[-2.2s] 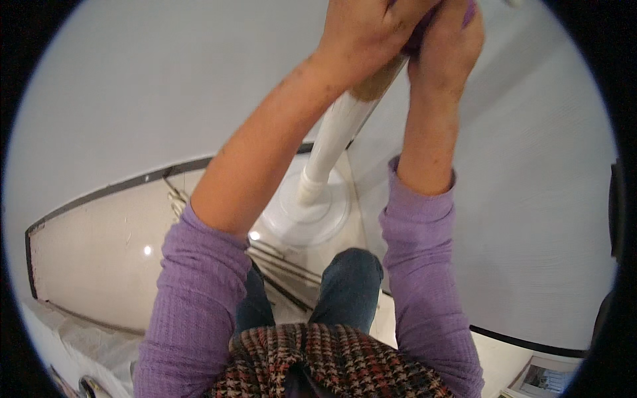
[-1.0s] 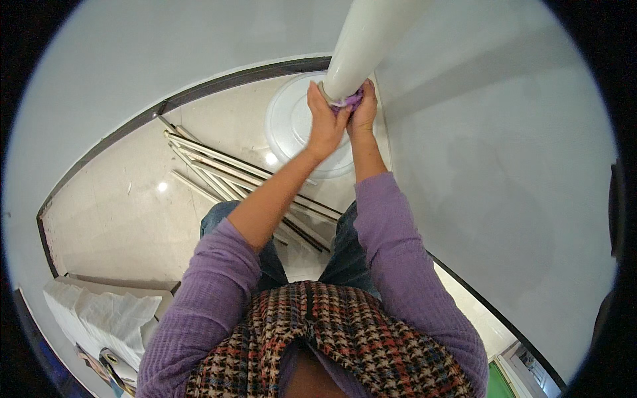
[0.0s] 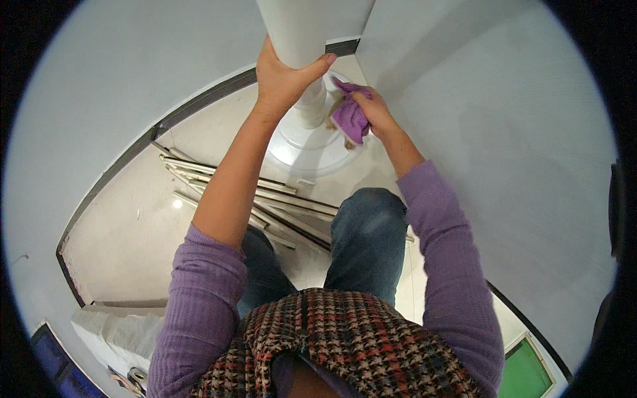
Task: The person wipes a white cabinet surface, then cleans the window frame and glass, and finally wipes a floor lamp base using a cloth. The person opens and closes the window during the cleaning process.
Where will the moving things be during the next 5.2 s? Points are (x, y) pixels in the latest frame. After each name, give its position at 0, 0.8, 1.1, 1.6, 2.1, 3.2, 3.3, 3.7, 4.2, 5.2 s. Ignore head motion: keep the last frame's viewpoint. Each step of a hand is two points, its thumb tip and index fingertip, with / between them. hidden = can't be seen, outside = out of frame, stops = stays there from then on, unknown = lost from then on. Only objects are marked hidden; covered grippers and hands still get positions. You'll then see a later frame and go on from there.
purple and tan cleaning cloth: (349, 116) (327, 93) (327, 160) (352, 105) (326, 150) (317, 147) (323, 134) (297, 89) (299, 83) (279, 152)
left hand: (335, 60)/(302, 37) (325, 61)/(311, 46) (327, 62)/(316, 47) (331, 68)/(321, 52) (348, 71)/(316, 37) (360, 71)/(331, 39) (360, 70)/(329, 39) (361, 71)/(323, 43) (364, 77)/(324, 37) (364, 73)/(327, 43)
right hand: (348, 91)/(345, 85) (325, 101)/(320, 88) (326, 172)/(318, 157) (351, 114)/(351, 99) (320, 163)/(309, 150) (332, 170)/(315, 162) (335, 160)/(316, 151) (312, 112)/(292, 95) (309, 96)/(292, 82) (282, 140)/(283, 135)

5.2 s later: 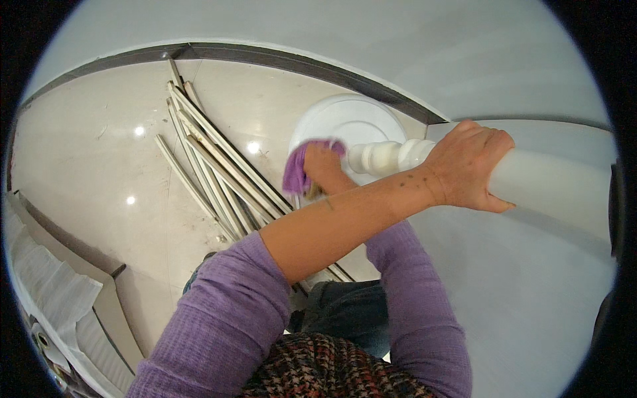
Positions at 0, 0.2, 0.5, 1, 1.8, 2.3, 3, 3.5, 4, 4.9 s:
purple and tan cleaning cloth: (304, 167) (320, 129) (312, 240) (335, 333) hidden outside outside outside outside outside
left hand: (508, 206)/(512, 159) (509, 210)/(513, 160) (484, 207)/(486, 151) (236, 376)/(228, 356) unknown
right hand: (316, 157)/(319, 152) (321, 140)/(320, 131) (326, 245)/(313, 233) (361, 324)/(338, 309) unknown

